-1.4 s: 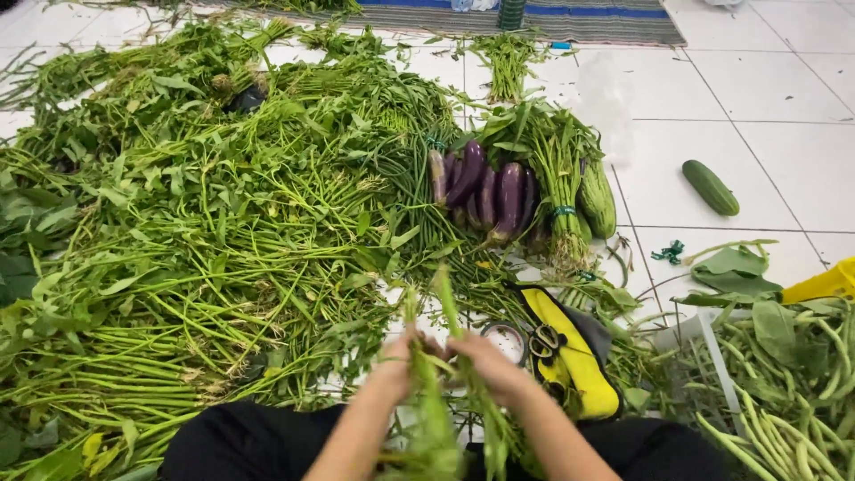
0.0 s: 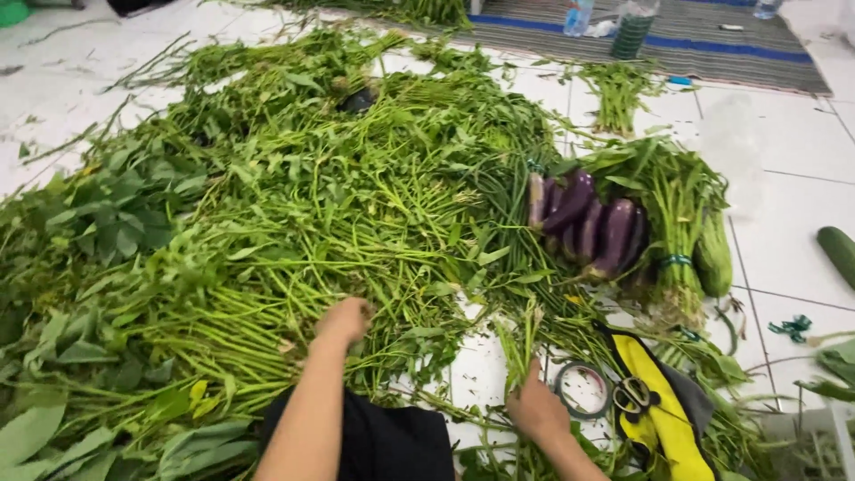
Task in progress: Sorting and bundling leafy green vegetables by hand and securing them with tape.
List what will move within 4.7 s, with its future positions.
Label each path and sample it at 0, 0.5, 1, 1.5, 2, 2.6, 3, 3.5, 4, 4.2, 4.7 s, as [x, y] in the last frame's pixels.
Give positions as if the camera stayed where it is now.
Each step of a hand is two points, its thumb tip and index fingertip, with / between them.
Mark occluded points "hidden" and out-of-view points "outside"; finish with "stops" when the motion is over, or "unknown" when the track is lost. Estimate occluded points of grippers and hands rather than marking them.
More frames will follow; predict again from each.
water spinach stem: hidden hidden hidden [303, 246] [338, 226] [507, 388] hidden hidden hidden hidden hidden
left hand: [367, 326]/[369, 316] [264, 229]/[271, 228] [180, 200]/[181, 176] [332, 254]/[326, 249] [345, 126]/[375, 130] [509, 354]/[511, 354] [522, 370]/[521, 347] [524, 377]/[517, 351] [510, 364]/[517, 359] [495, 353]/[504, 350] [518, 377]/[513, 381]
right hand: [519, 395]/[540, 359] [524, 393]/[548, 357] [523, 384]/[543, 347] [523, 384]/[543, 348] [518, 373]/[544, 359] [543, 385]/[549, 378] [535, 406]/[536, 381] [535, 381]/[539, 372] [533, 394]/[538, 375] stops

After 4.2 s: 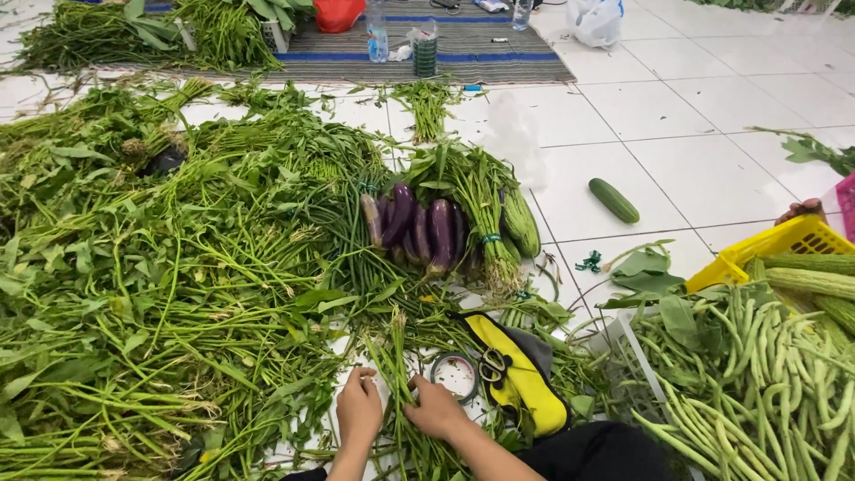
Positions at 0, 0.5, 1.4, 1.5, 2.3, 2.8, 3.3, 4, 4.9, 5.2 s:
water spinach stem: hidden hidden hidden hidden hidden hidden hidden outside [9, 387] [117, 380]
left hand: [365, 384]/[375, 377] [393, 399]/[390, 404] [394, 398]/[386, 399] [393, 402]/[387, 402] [388, 395]/[376, 372] [355, 393]/[366, 390] [197, 367]/[184, 367] [48, 451]/outside [146, 362]/[152, 350] [282, 352]/[282, 355]

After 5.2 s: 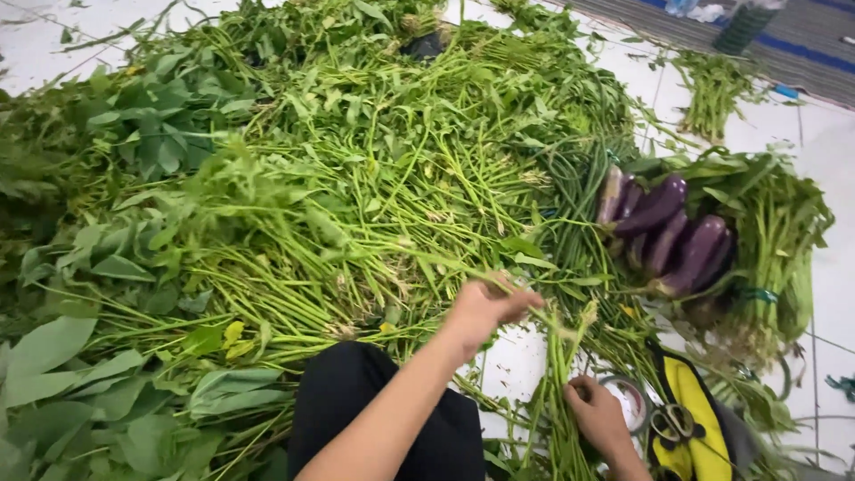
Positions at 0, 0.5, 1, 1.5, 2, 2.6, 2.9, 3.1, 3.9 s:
water spinach stem: [394, 250] [496, 323] [552, 344] [583, 422] [512, 393] hidden hidden hidden hidden
left hand: [538, 302]/[530, 303] [565, 354]/[557, 358] [513, 319]/[498, 307] [616, 455]/[613, 453] [529, 334]/[542, 339] [533, 380]/[526, 361] [571, 369]/[547, 356] [573, 378]/[560, 363] [559, 343]/[560, 349]
right hand: [569, 393]/[569, 393] [591, 375]/[582, 366] [765, 370]/[732, 368] [609, 355]/[608, 337] [549, 395]/[570, 372] [560, 387]/[575, 367] [566, 356]/[559, 363] [579, 349]/[571, 352] [572, 361]/[577, 346]

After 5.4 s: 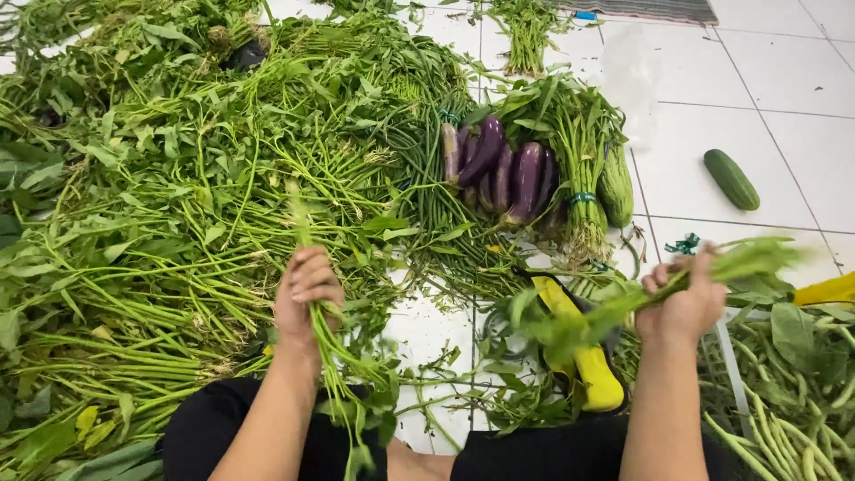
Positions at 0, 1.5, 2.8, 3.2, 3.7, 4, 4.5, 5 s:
bunch of water spinach: [655, 291] [446, 376] [438, 360] [438, 360] [438, 360] [438, 360] [438, 360] [445, 376]
water spinach stem: hidden hidden [116, 303] [87, 298] [105, 272] [409, 267] [489, 349] hidden
left hand: [299, 245]/[293, 259] [434, 357]/[431, 321] [174, 311]/[132, 322] [118, 287]/[104, 301] [165, 261]/[168, 275] [397, 307]/[390, 307] [429, 323]/[429, 317] [392, 308]/[406, 293]
right hand: [709, 248]/[707, 239] [442, 343]/[447, 326] [472, 341]/[472, 337] [470, 342]/[469, 339] [461, 337]/[460, 331] [457, 319]/[461, 277] [445, 355]/[438, 343] [432, 364]/[429, 360]

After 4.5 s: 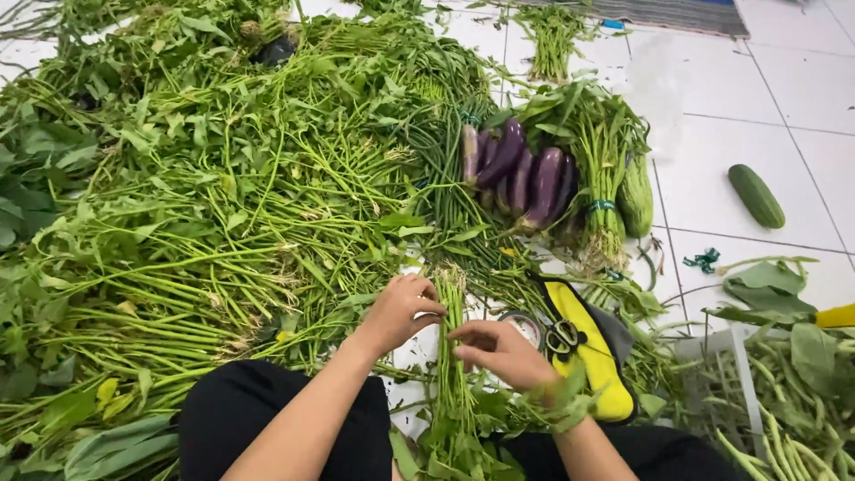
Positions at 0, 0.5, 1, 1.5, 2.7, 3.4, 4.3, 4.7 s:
bunch of water spinach: [454, 377] [455, 375] [451, 371] [463, 359] [460, 366] [457, 371] [460, 376] [459, 377]
water spinach stem: hidden hidden hidden [156, 280] [240, 222] [247, 219] hidden hidden
left hand: [441, 321]/[441, 315] [405, 306]/[420, 291] [276, 251]/[287, 267] [198, 280]/[198, 296] [271, 255]/[268, 238] [226, 245]/[156, 208] [445, 308]/[446, 317] [445, 350]/[440, 334]
right hand: [456, 354]/[450, 342] [442, 362]/[440, 359] [447, 355]/[450, 347] [458, 362]/[464, 367] [450, 365]/[458, 370] [449, 364]/[458, 371] [454, 351]/[459, 355] [446, 351]/[472, 330]

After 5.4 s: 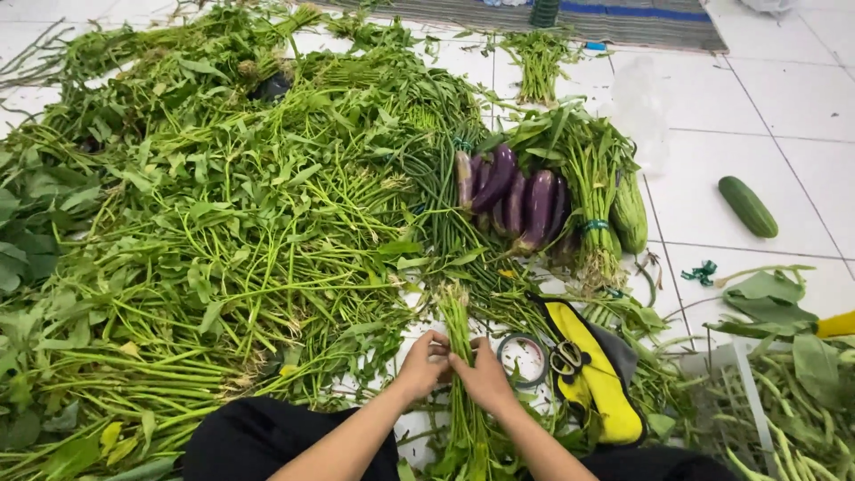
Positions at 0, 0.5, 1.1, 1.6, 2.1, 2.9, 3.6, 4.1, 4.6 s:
bunch of water spinach: [465, 385] [480, 378] [470, 368] [469, 370] [457, 390] [458, 394] [458, 391] [466, 385] [477, 387]
water spinach stem: hidden hidden [295, 282] [314, 231] [347, 258] hidden hidden hidden hidden
left hand: [449, 364]/[448, 346] [439, 356]/[452, 353] [321, 296]/[320, 287] [313, 232]/[309, 232] [368, 264]/[355, 264] [449, 373]/[437, 362] [450, 377]/[442, 358] [453, 368]/[448, 349] [457, 385]/[452, 364]
right hand: [454, 358]/[473, 344] [459, 355]/[487, 330] [459, 343]/[484, 337] [452, 338]/[478, 332] [460, 337]/[473, 344] [462, 355]/[469, 355] [457, 362]/[467, 357] [450, 349]/[476, 331] [459, 362]/[472, 347]

